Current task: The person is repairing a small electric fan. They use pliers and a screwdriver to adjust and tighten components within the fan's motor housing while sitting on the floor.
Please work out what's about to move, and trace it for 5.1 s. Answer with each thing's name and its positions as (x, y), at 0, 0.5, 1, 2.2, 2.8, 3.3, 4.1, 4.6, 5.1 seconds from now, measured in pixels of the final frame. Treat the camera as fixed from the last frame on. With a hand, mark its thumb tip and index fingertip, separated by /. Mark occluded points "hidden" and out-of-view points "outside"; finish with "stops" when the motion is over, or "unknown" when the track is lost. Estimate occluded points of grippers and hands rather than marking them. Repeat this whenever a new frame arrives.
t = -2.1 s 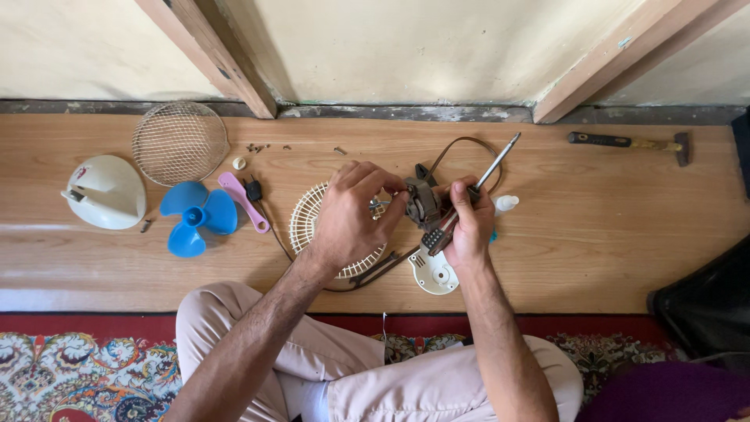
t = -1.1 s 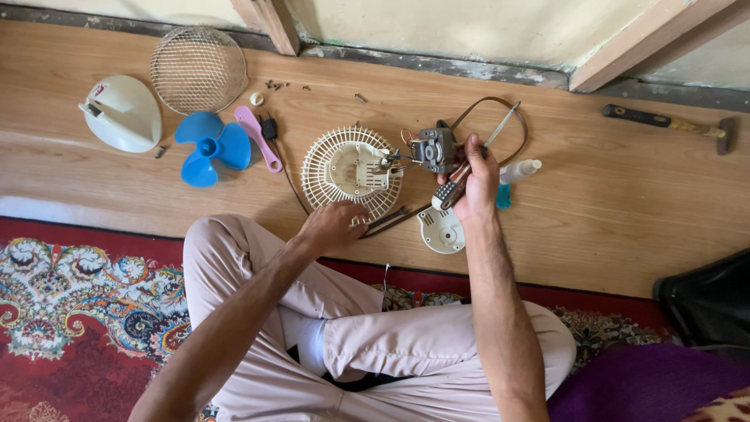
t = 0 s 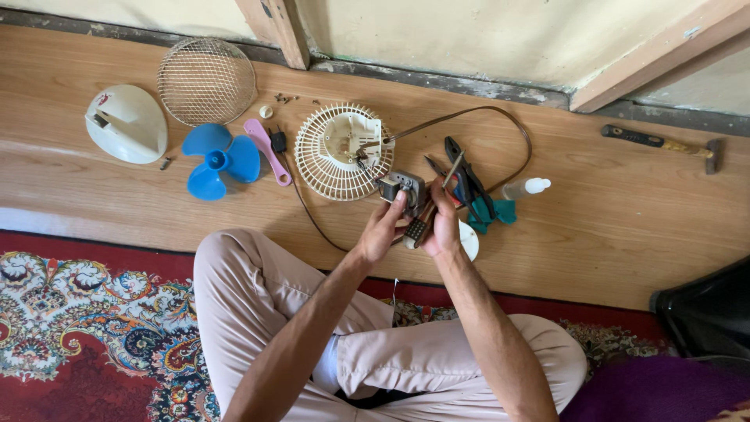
metal fan motor: (402, 190) (384, 204) (363, 199) (381, 210) (385, 211) (389, 209) (403, 203) (396, 211) (393, 212)
screwdriver with patterned handle: (431, 204) (395, 220) (393, 210) (416, 202) stops
small dark wrench: hidden hidden hidden (415, 227) hidden hidden (431, 215) (422, 224) (414, 226)
left hand: (399, 193)/(414, 200) (391, 200)/(389, 192) (371, 203)/(366, 187) (390, 216)/(384, 204) (397, 224)/(386, 204) (398, 219)/(394, 201) (405, 219)/(403, 194) (397, 227)/(398, 195) (395, 228)/(397, 195)
right hand: (443, 181)/(425, 190) (410, 191)/(402, 193) (402, 202)/(412, 197) (416, 218)/(433, 214) (413, 217)/(433, 209) (427, 189)/(427, 188) (433, 224)/(432, 209) (427, 233)/(426, 218) (423, 236)/(417, 228)

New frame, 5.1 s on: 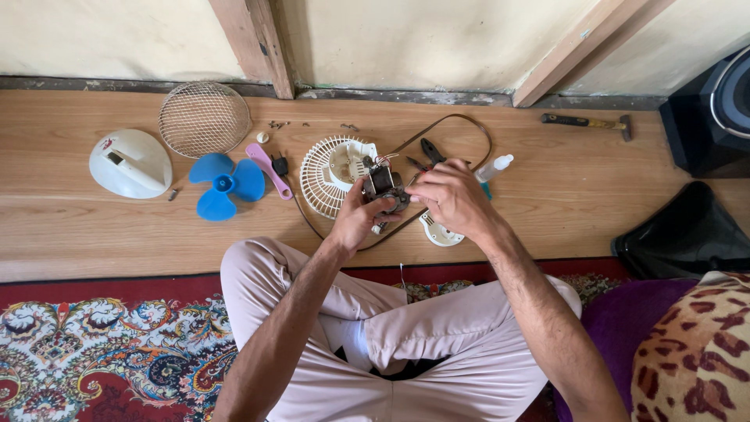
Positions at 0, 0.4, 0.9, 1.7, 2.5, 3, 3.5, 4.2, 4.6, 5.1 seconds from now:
metal fan motor: (386, 189) (385, 189) (377, 183) (351, 185) (352, 184) (356, 184) (349, 189) (344, 200) stops
screwdriver with patterned handle: (405, 173) (405, 173) (405, 173) (405, 173) (380, 189) (383, 184) (392, 191) (381, 206) (355, 212) (334, 178)
small dark wrench: (407, 192) (408, 196) (409, 184) (395, 223) hidden hidden hidden (399, 199) stops
left hand: (390, 200)/(386, 176) (390, 201)/(383, 177) (373, 188)/(375, 174) (348, 189)/(350, 175) (350, 190)/(349, 173) (352, 190)/(354, 176) (344, 188)/(346, 181) (336, 186)/(353, 188) (343, 192)/(362, 194) (348, 192)/(360, 193)
right hand: (416, 198)/(410, 192) (411, 201)/(413, 191) (407, 192)/(408, 187) (397, 204)/(395, 207) (391, 199)/(403, 195) (385, 192)/(399, 195) (393, 187)/(393, 192) (404, 232)/(382, 211) (398, 235)/(376, 219) (392, 218)/(374, 209)

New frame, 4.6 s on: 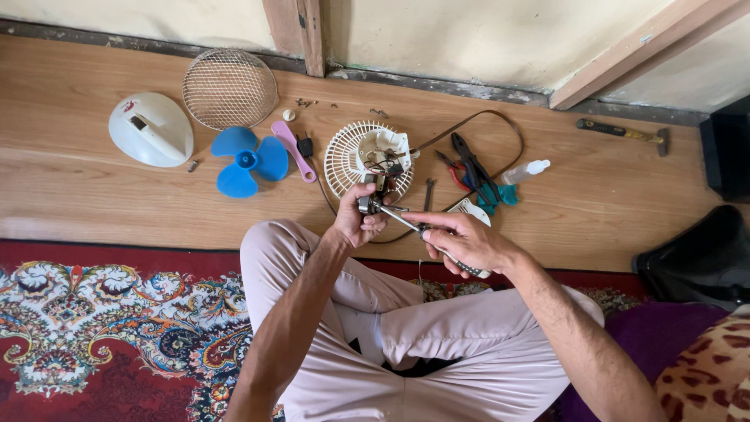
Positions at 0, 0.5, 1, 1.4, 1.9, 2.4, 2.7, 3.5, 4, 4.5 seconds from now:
metal fan motor: (374, 196) (376, 190) (369, 183) (364, 179) (366, 179) (365, 176) (366, 174) (419, 188) (449, 190) (427, 180)
screwdriver with patterned handle: (435, 239) (425, 216) (407, 183) (377, 155) (366, 150) (380, 150) (393, 154) (433, 169) (472, 167) (440, 156)
white plastic rear fan grille: (368, 161) (368, 161) (368, 161) (368, 161) (368, 161) (368, 161) (368, 161) (368, 161) (360, 159) (343, 145)
left hand: (371, 184)/(390, 187) (376, 184)/(387, 186) (374, 180)/(385, 179) (365, 173)/(380, 176) (367, 173)/(379, 178) (363, 157)/(382, 174) (354, 149)/(378, 173) (386, 160)/(423, 169) (399, 178)/(395, 169) (390, 175)/(378, 163)
right hand: (429, 237)/(406, 217) (424, 218)/(404, 206) (410, 208)/(395, 194) (399, 199)/(382, 184) (402, 209)/(381, 185) (400, 201)/(392, 168) (387, 194)/(407, 198) (423, 191)/(424, 188) (448, 200)/(455, 190) (424, 194)/(436, 177)

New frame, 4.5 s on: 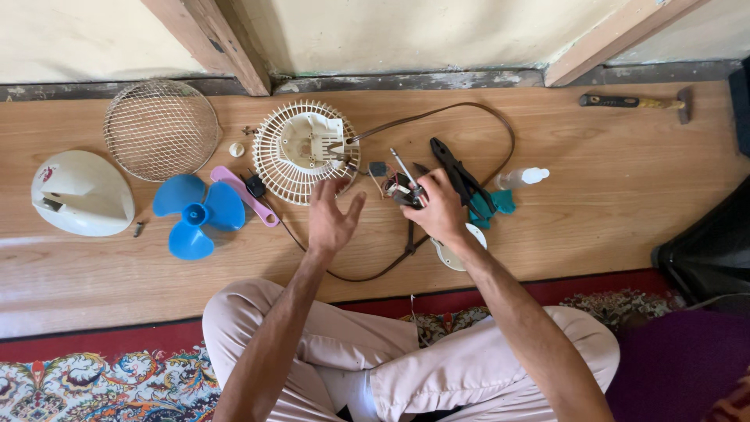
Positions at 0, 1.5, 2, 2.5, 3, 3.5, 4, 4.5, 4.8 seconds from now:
metal fan motor: (405, 191) (380, 186) stops
screwdriver with patterned handle: (412, 183) (388, 183) (404, 196) (403, 220) (400, 222) (396, 228) (398, 228) (401, 239) (403, 247)
left hand: (363, 193)/(347, 179) (371, 204)/(359, 188) (385, 208)/(360, 188) (380, 209)/(367, 188) (377, 211)/(366, 190) (375, 209)/(371, 188) (372, 206)/(367, 188) stops
right hand: (404, 207)/(416, 187) (376, 201)/(392, 183) (402, 215)/(407, 193) (403, 231)/(402, 212) (399, 229)/(401, 217) (391, 231)/(393, 220) (395, 232)/(395, 221) (396, 234)/(392, 225) (402, 238)/(393, 230)

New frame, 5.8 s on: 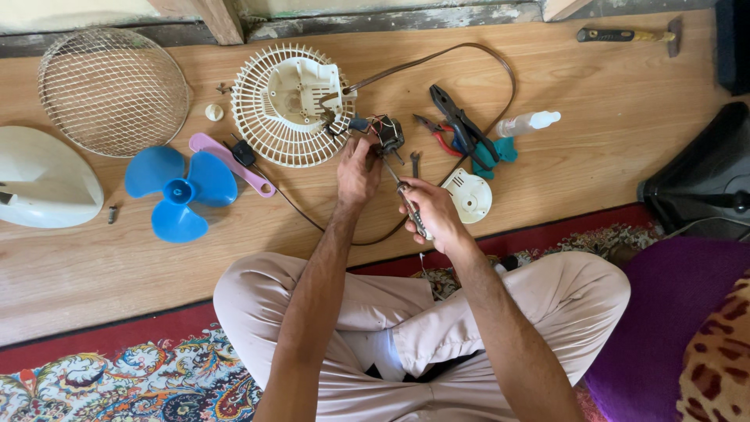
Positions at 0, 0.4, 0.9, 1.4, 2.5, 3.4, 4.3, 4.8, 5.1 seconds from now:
screwdriver with patterned handle: (407, 198) (413, 193) (418, 188) (416, 186) (416, 189) (416, 192) (403, 170) stops
right hand: (409, 192)/(398, 181) (419, 183)/(405, 179) (425, 179)/(414, 181) (421, 176)/(411, 177) (420, 176)/(414, 182) (417, 176)/(413, 185) (408, 182)/(403, 169) (407, 182)/(404, 172) (407, 183)/(406, 178)

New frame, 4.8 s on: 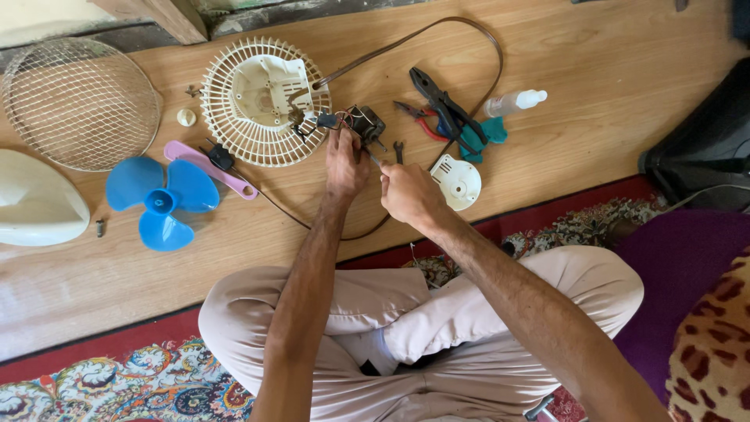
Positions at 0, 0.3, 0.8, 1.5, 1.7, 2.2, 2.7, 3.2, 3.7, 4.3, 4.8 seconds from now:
metal fan motor: (364, 124) (362, 124) (362, 123) (359, 115) (354, 113) (347, 112) (345, 115) (345, 115) (345, 115) (360, 125) (362, 127)
screwdriver with patterned handle: (379, 164) (380, 163) (376, 164) (387, 162) (402, 168) (437, 159) (440, 158) (437, 156) (436, 151) (422, 153) (420, 151)
left hand: (358, 151)/(354, 144) (359, 148)/(353, 142) (358, 147)/(354, 138) (362, 141)/(351, 133) (364, 138)/(349, 132) (362, 138)/(346, 129) (381, 143)/(379, 135) (387, 93)/(389, 99) (337, 141)/(341, 88) (349, 145)/(357, 102) (349, 143)/(364, 107)
right hand: (384, 178)/(382, 166) (385, 179)/(384, 172) (390, 182)/(385, 166) (392, 182)/(388, 159) (410, 181)/(406, 162) (446, 162)/(426, 154) (450, 161)/(429, 153) (443, 157)/(422, 149) (440, 151)/(428, 140) (429, 156)/(419, 146) (429, 154)/(416, 148)

